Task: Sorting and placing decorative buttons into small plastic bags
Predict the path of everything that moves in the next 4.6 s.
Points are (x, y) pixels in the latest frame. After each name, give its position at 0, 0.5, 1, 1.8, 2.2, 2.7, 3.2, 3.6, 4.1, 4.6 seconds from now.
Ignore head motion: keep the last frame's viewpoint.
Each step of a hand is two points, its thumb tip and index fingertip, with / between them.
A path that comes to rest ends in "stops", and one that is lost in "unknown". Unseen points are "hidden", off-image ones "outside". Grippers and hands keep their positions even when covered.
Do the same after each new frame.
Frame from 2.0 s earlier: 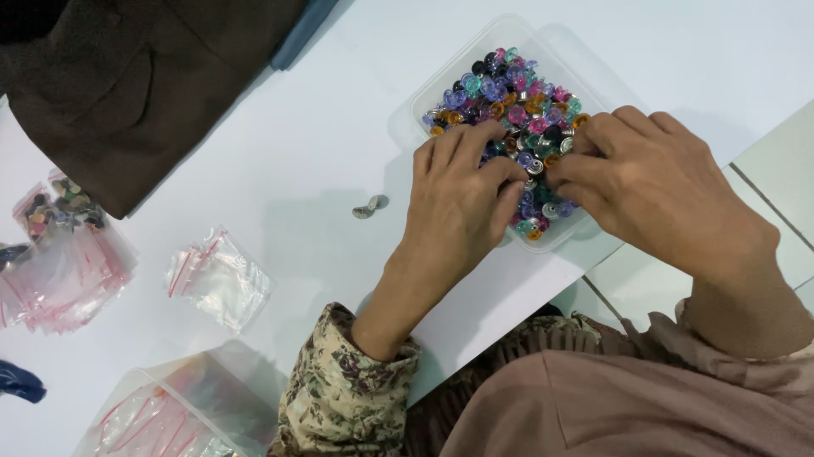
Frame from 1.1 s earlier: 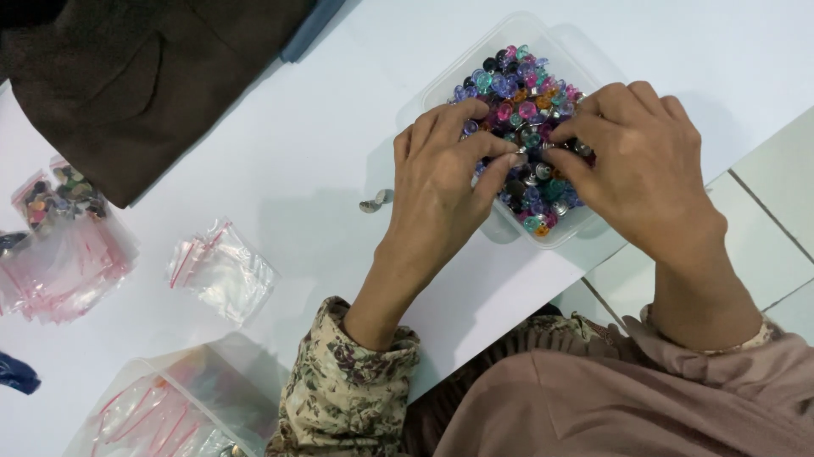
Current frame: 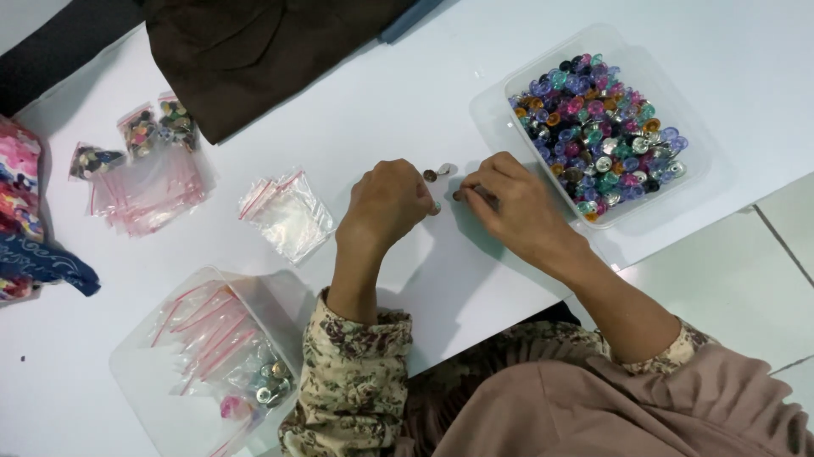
left hand: (422, 199)/(423, 213) (421, 195)/(421, 207) (449, 193)/(441, 178) (590, 136)/(593, 137) (606, 147)/(606, 132) (591, 136)/(586, 139) (590, 141)/(578, 142) (586, 144)/(576, 144) (584, 145)/(573, 148) (589, 151)/(578, 152)
right hand: (467, 189)/(465, 185) (458, 192)/(459, 188) (479, 197)/(473, 194) (678, 148)/(675, 127) (683, 155)/(676, 141) (634, 142)/(634, 139) (656, 132)/(658, 130) (641, 139)/(640, 127) (614, 150)/(624, 143) (614, 146)/(620, 136)

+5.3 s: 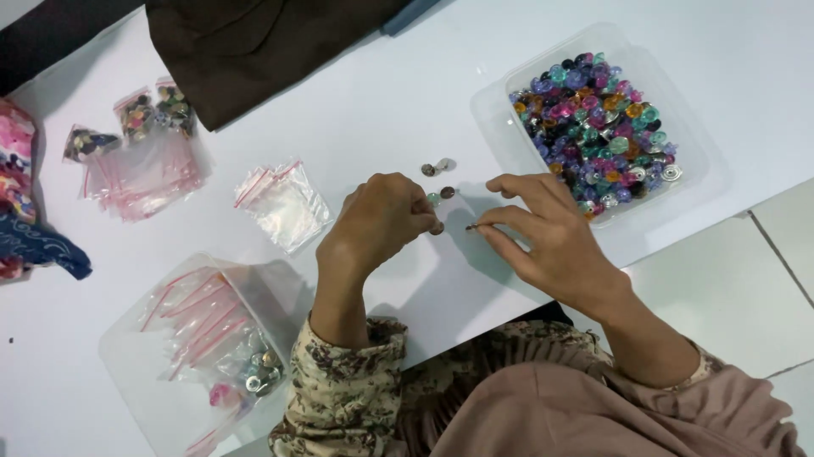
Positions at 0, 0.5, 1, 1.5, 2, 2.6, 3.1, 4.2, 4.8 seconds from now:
dark silver button: (472, 227) (455, 221) stops
silver metallic button: hidden hidden hidden hidden hidden (650, 140) (650, 136) (501, 255) (467, 254)
left hand: (434, 226)/(428, 227) (431, 218)/(428, 218) (512, 209)/(513, 193) (595, 134)/(613, 134) (607, 133)/(618, 123) (604, 126)/(600, 127) (623, 125)/(622, 129) (447, 243)/(454, 249) (437, 237)/(443, 247)
right hand: (483, 224)/(481, 221) (467, 220)/(468, 213) (546, 235)/(538, 224) (673, 152)/(670, 141) (672, 166)/(678, 174) (665, 139)/(652, 135) (668, 136)/(652, 127) (508, 255)/(498, 245) (470, 248)/(467, 245)

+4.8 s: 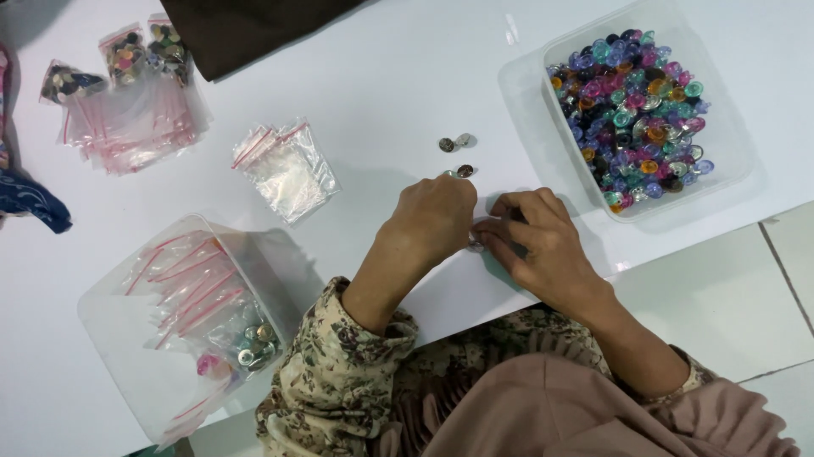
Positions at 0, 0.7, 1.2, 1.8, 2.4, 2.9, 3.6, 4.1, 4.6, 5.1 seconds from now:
gray metal button: hidden hidden hidden hidden hidden (619, 77) (439, 114) (426, 120) stops
round silver button: hidden hidden hidden hidden hidden (638, 119) (453, 114) (445, 113) stops
left hand: (448, 218)/(452, 228) (475, 164)/(475, 153) (593, 138)/(627, 129) (622, 128)/(611, 105) (629, 89)/(626, 80) (600, 84)/(597, 76) (430, 118)/(426, 119) (411, 108)/(411, 106) (367, 100)/(375, 90) (362, 96)/(367, 91)
right hand: (483, 233)/(479, 229) (515, 272)/(504, 256) (720, 167)/(718, 149) (683, 112)/(691, 107) (679, 139)/(672, 145) (647, 118)/(658, 108) (462, 110)/(461, 107) (450, 106)/(444, 103) (365, 111)/(357, 89) (303, 198)/(314, 196)

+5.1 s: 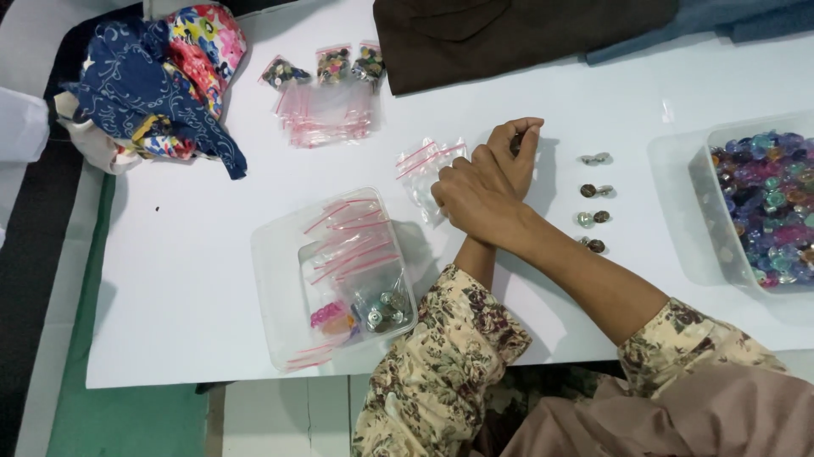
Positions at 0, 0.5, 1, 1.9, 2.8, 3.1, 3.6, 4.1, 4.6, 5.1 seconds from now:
small clear zip bag with red seal: (430, 180) (568, 85) (586, 127) (616, 142) (589, 150) (586, 149) (574, 126) (581, 136) (579, 144) (580, 145)
gray metal button: (588, 159) hidden hidden hidden hidden hidden (598, 151) (608, 134) (614, 133) hidden
left hand: (534, 127)/(535, 125) (530, 110)/(559, 124) (570, 123)/(577, 116) (597, 141)/(596, 136) (609, 172)/(606, 125) (613, 167)/(603, 125) (586, 137)/(577, 111) (598, 151)/(584, 118) (602, 163)/(589, 121) (603, 167)/(591, 125)
right hand: (444, 201)/(456, 201) (574, 120)/(578, 118) (581, 162)/(583, 156) (617, 135)/(639, 126) (612, 162)/(601, 150) (617, 162)/(593, 148) (597, 156)/(600, 133) (609, 140)/(606, 131) (617, 132)/(619, 117) (618, 134)/(617, 121)

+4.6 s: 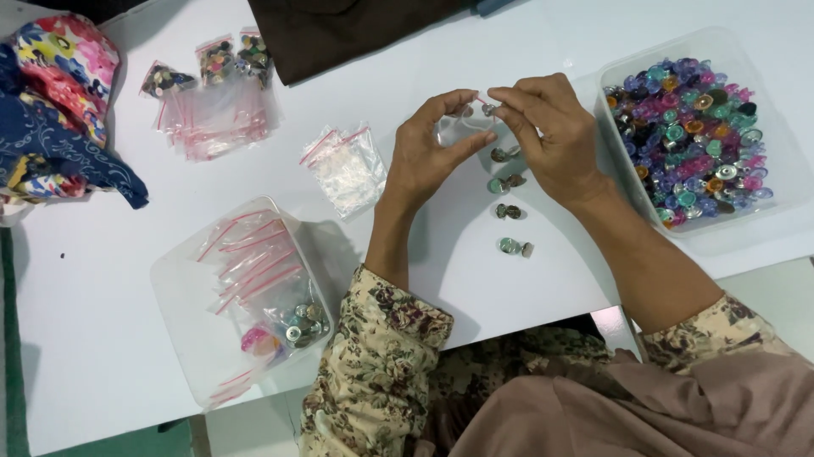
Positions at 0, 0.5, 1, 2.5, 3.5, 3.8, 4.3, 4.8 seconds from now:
small clear zip bag with red seal: (466, 122) (468, 123) (443, 102) (467, 124) (445, 104) (456, 109) (471, 122) (472, 123)
greenish silver button: (496, 185) (496, 185) (496, 185) (496, 185) (498, 180) (499, 178) (511, 110) hidden
dark brown metallic button: (513, 180) (513, 180) (513, 180) (513, 180) (511, 173) (511, 171) (529, 107) hidden
left hand: (492, 139)/(473, 95) (494, 143)/(477, 98) (463, 119)/(441, 79) (495, 141)/(479, 98) (463, 118)/(441, 80) (475, 125)/(453, 87) (496, 141)/(481, 99) (500, 143)/(485, 101)
right hand: (498, 104)/(495, 89) (496, 108)/(490, 95) (493, 124)/(493, 109) (497, 113)/(492, 96) (486, 191)/(486, 166) (503, 189)/(491, 176) (513, 108)/(509, 101) (502, 112)/(498, 105)

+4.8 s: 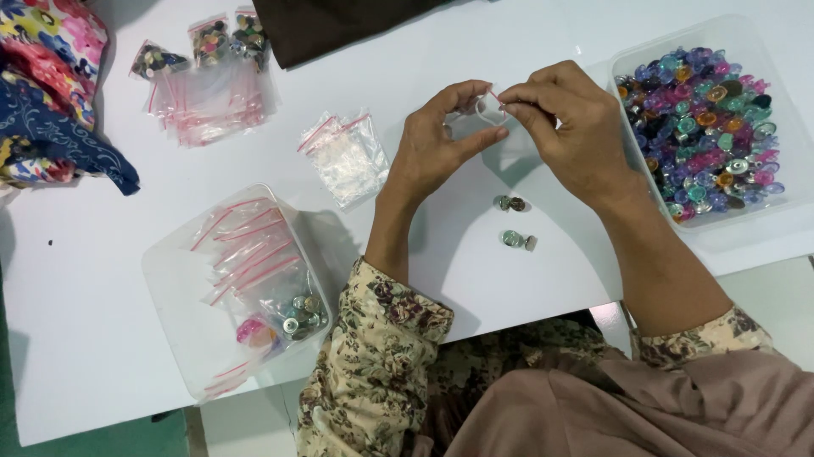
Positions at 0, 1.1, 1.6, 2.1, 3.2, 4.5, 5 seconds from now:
small clear zip bag with red seal: (477, 112) (441, 85) (458, 93) (477, 109) (486, 115) (467, 99) (468, 107)
bronze metallic button: (504, 202) hidden (505, 201) (525, 96) hidden hidden hidden
dark silver button: (518, 203) hidden (516, 192) (544, 96) hidden hidden hidden
shiny pale green button: (513, 237) (513, 237) (513, 237) (513, 237) (513, 237) (493, 219) (516, 80)
silver metallic button: (530, 242) (530, 242) (530, 242) (530, 242) (530, 242) hidden (539, 86)
left hand: (505, 133)/(490, 89) (462, 97)/(438, 59) (476, 107)/(454, 66) (504, 129)/(489, 83) (514, 137)/(500, 90) (488, 119)/(470, 74) (495, 123)/(477, 79)
right hand: (508, 101)/(504, 93) (492, 206)/(483, 185) (510, 205)/(498, 204) (523, 98)/(525, 85) (519, 99)/(513, 87) (491, 232)/(477, 212) (502, 86)/(512, 67)

